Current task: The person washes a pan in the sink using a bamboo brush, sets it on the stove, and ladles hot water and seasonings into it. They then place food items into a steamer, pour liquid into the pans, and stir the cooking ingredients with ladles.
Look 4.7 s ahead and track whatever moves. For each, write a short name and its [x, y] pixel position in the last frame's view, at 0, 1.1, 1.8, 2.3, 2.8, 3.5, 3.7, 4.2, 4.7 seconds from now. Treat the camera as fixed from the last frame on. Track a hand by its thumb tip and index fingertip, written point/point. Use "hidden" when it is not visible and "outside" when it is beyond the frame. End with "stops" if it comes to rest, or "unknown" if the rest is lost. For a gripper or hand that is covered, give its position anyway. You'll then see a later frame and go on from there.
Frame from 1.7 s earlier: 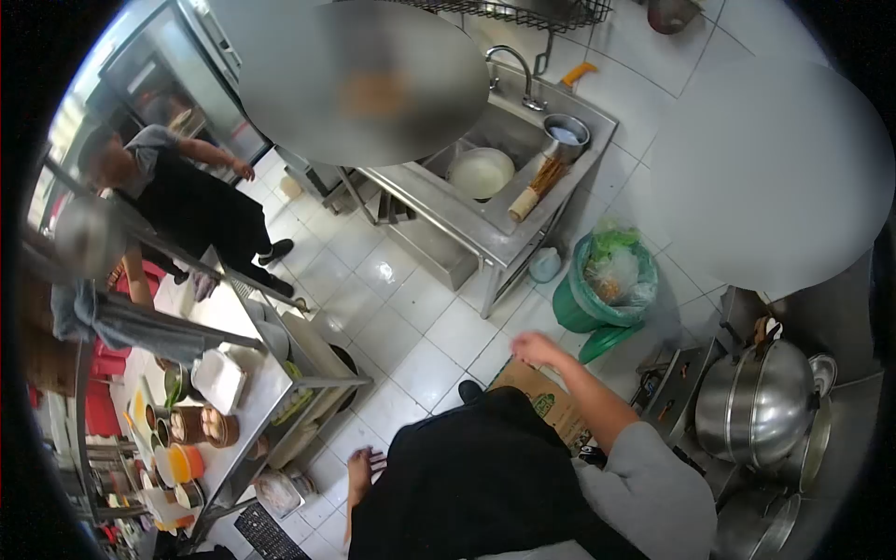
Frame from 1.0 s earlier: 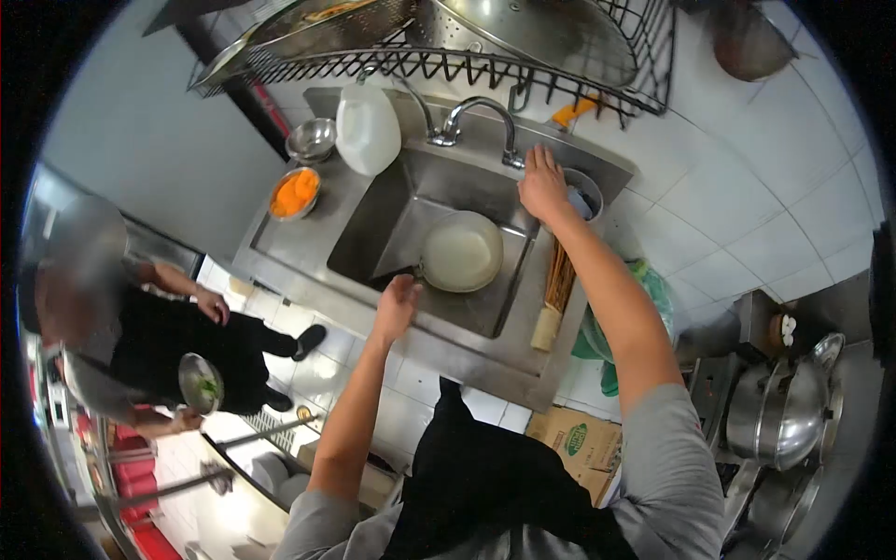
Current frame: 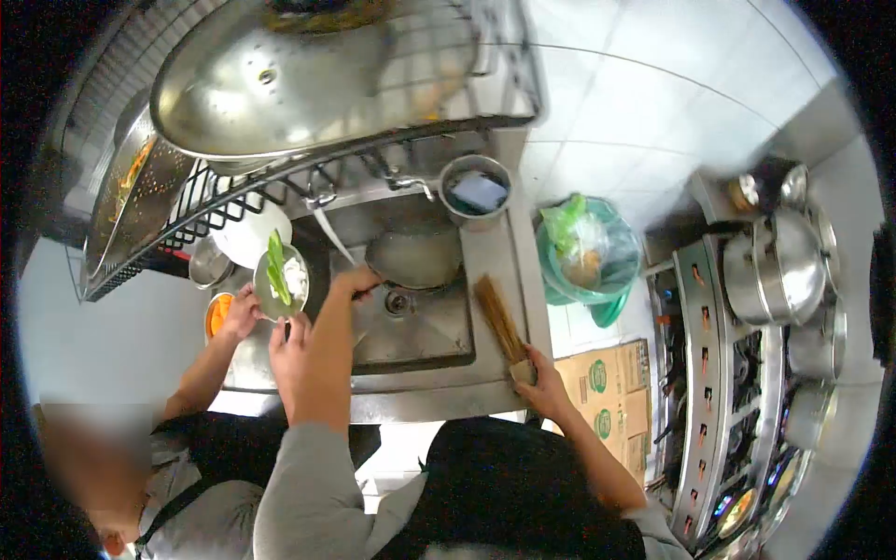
steel frying pan with black handle: [414, 256] [424, 294] [424, 305] [424, 307] [427, 303] [418, 296] [411, 281] [393, 293] [335, 283]
bamboo brush: [503, 328] [560, 375] [639, 436] [625, 449] [627, 439] [675, 368] [725, 322] [528, 316] [375, 257]
left hand: [384, 282]/[372, 291] [408, 344]/[403, 364] [391, 244]/[387, 256] [438, 327]/[437, 339] [438, 343]/[439, 357] [416, 349]/[410, 365] [412, 356]/[406, 362] [419, 374]/[412, 381] [368, 362]/[364, 371]
right hand: [518, 383]/[530, 345] [585, 427]/[585, 392] [636, 467]/[633, 455] [615, 477]/[621, 466] [618, 473]/[624, 459] [674, 418]/[675, 399] [717, 399]/[715, 378] [574, 372]/[577, 334] [390, 291]/[396, 270]

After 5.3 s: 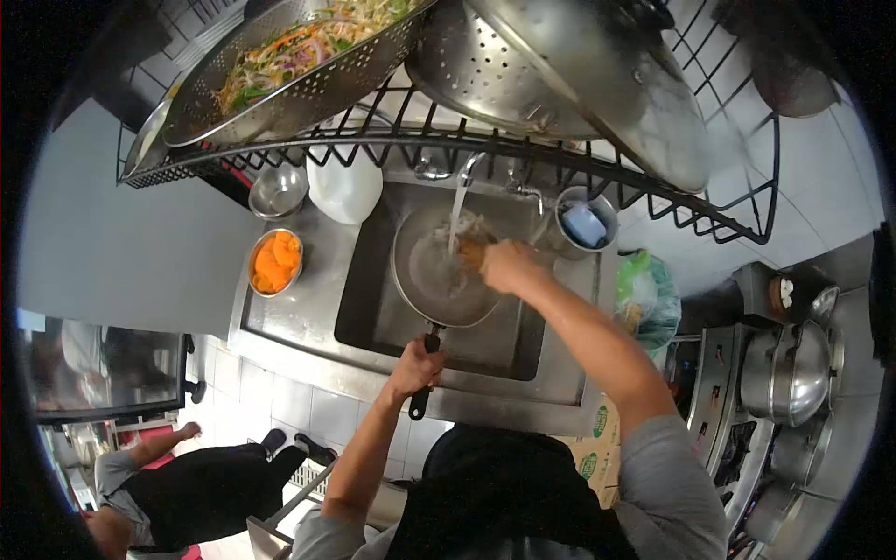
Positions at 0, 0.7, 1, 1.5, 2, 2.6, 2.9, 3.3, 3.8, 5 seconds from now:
steel frying pan with black handle: [442, 269] [458, 271] [457, 270] [434, 256] [422, 249] [448, 259] [467, 267] [449, 263] [435, 248] hidden
bamboo brush: [476, 253] [471, 260] [475, 260] [491, 294] [462, 266] [576, 306] [573, 287] [573, 287] [573, 287] hidden
left hand: [443, 352]/[436, 356] [452, 355]/[446, 354] [448, 352]/[437, 360] [429, 345]/[423, 344] [401, 336]/[395, 328] [420, 339]/[406, 343] [434, 353]/[419, 355] [419, 354]/[410, 352] [393, 326]/[389, 316] unknown
right hand: [487, 283]/[488, 281] [500, 276]/[507, 272] [498, 280]/[508, 285] [512, 292]/[516, 293] [487, 298]/[487, 282] [576, 359]/[592, 334] [511, 282]/[509, 274] [465, 294]/[469, 290] [491, 262]/[494, 261] unknown

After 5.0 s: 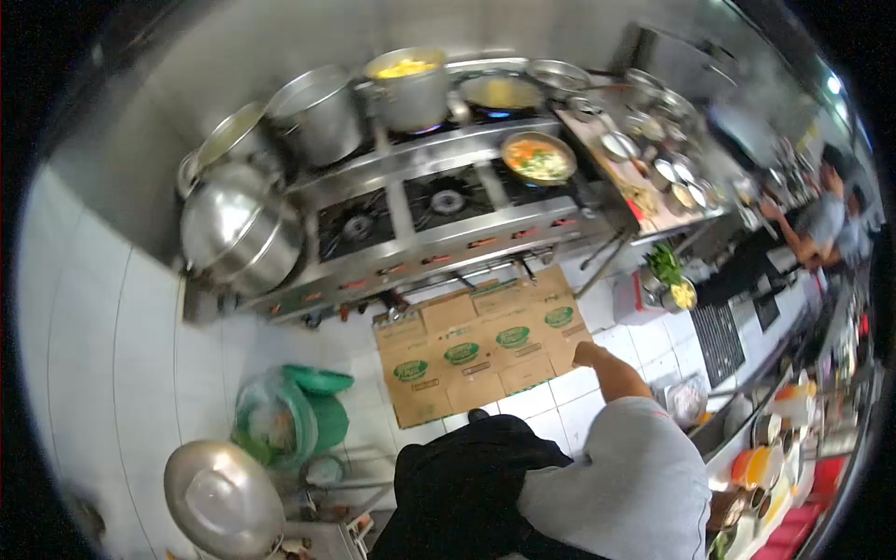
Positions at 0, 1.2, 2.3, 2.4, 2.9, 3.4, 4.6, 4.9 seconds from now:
steel frying pan with black handle: hidden [405, 172] [328, 168] [324, 165] [304, 137] [311, 128] stops
steel ladle with wooden handle: hidden [608, 125] [344, 60] [342, 65] [324, 71] [338, 63] [323, 77] [326, 61]

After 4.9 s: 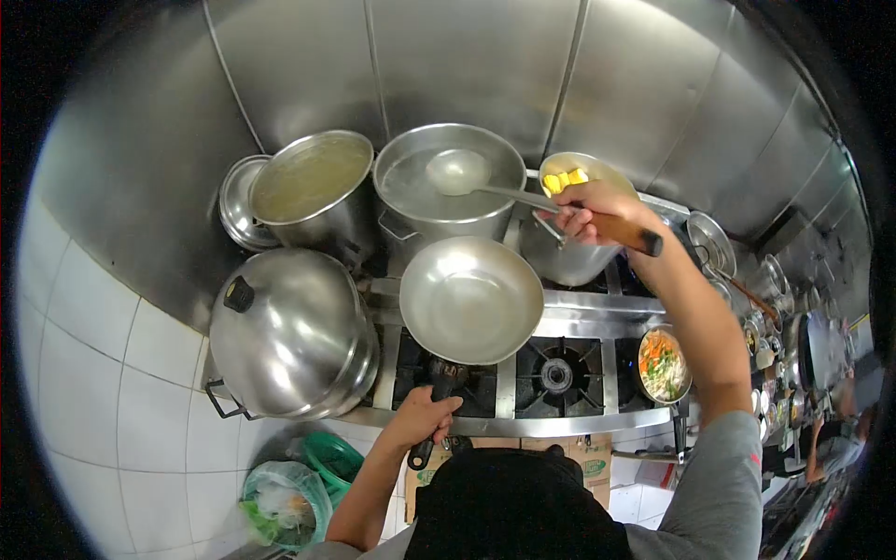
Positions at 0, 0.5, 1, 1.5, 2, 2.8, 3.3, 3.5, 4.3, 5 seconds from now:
steel frying pan with black handle: [470, 301] [484, 314] [497, 320] [488, 315] [490, 313] [560, 379] [567, 375] stops
steel ladle with wooden handle: [536, 200] [598, 312] [579, 298] [508, 209] [552, 214] [630, 418] [697, 416] [728, 408] [732, 355] [732, 355]
left hand: [459, 402]/[446, 413] [474, 407]/[461, 416] [478, 418]/[465, 427] [472, 413]/[457, 423] [468, 412]/[455, 417] [545, 454]/[536, 456] [566, 448]/[564, 450] [568, 445]/[567, 447] [529, 439]/[542, 449] [522, 426]/[527, 429]
right hand: [554, 200]/[550, 216] [647, 334]/[627, 338] [622, 377]/[623, 337] [520, 221]/[526, 229] [580, 219]/[570, 233] [654, 447]/[647, 445] [708, 463]/[718, 443] [730, 452]/[740, 434] [724, 431]/[726, 424] [712, 442]/[715, 436]

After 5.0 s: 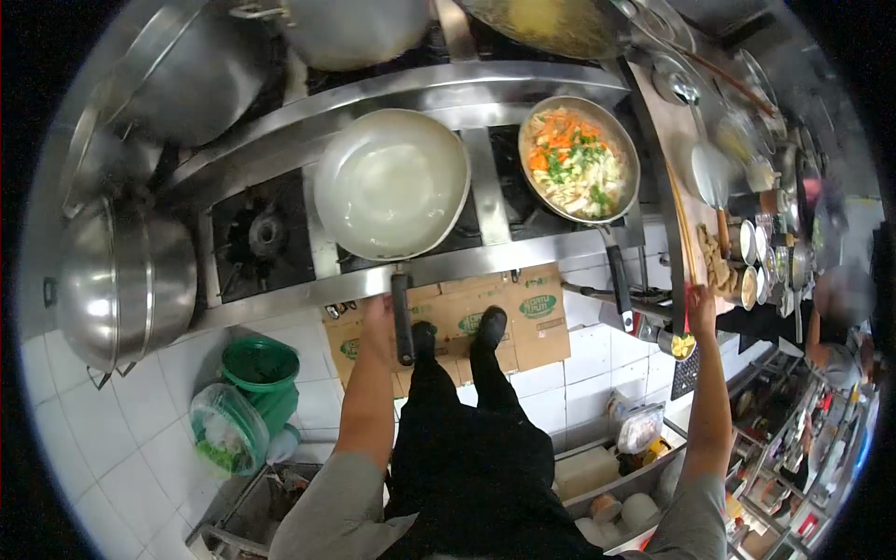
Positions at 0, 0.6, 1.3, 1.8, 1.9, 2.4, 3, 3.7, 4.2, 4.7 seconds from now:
steel ladle with wooden handle: [706, 151] [706, 151] [706, 151] [706, 151] [706, 151] [706, 151] [731, 252] [723, 258] [726, 287] [744, 290]
red long-neck lighter: [698, 311] [706, 329] [432, 262] [614, 393] [668, 386] [689, 299] stops
small metal spoon: hidden hidden hidden hidden hidden [762, 276] [762, 276] [775, 250] [775, 302] [776, 307]
left hand: [383, 277]/[394, 279] [371, 376]/[371, 383] [382, 373]/[376, 370] [373, 300]/[400, 317] [390, 300]/[413, 319] [396, 306]/[398, 326] [739, 293]/[729, 281] [739, 318]/[733, 320] [737, 327]/[734, 331] [758, 318]/[755, 323]
right hand: [687, 292]/[692, 283] [699, 344]/[709, 333] [438, 277]/[443, 275] [616, 410]/[633, 394] [669, 402]/[683, 393] [733, 257]/[741, 253] [715, 345]/[707, 346] [786, 261]/[783, 259] [786, 319]/[780, 315] [788, 332]/[781, 323]

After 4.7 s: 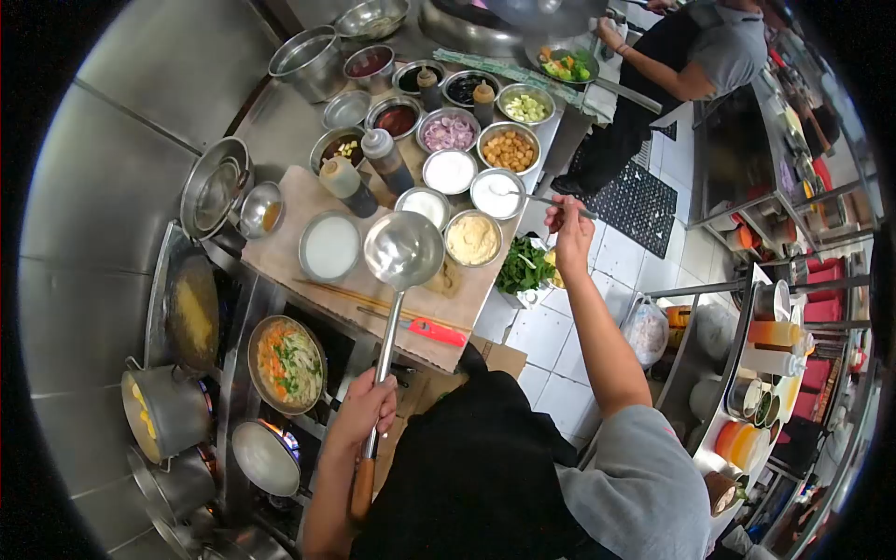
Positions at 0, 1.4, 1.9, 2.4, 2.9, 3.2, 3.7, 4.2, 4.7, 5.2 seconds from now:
steel ladle with wooden handle: [388, 343] [385, 354] [364, 354] [347, 359] [277, 482] [285, 509] [298, 488] [291, 513] [288, 519] [284, 520]
small metal spoon: [529, 196] [441, 215] [439, 217] [428, 220] [413, 236] hidden hidden hidden hidden hidden
squeeze bottle of dark sauce with beige cap: [349, 188] [349, 188] [349, 188] [349, 188] [349, 188] [349, 188] [345, 182] [298, 265] [301, 460] [308, 470]
left hand: [393, 378]/[390, 391] [387, 385]/[381, 400] [370, 378]/[366, 393] [349, 391]/[353, 402] [290, 494]/[295, 498] [293, 509]/[295, 511] [304, 491]/[310, 494] [298, 514]/[302, 519] [297, 528]/[304, 534] [291, 532]/[298, 534]
right hand: [570, 198]/[553, 200] [468, 227]/[466, 225] [474, 208]/[462, 214] [448, 224]/[445, 214] [423, 211]/[420, 194] [344, 205]/[340, 167] [327, 196]/[334, 165] [295, 294]/[280, 261] [288, 483]/[284, 454] [296, 493]/[291, 463]

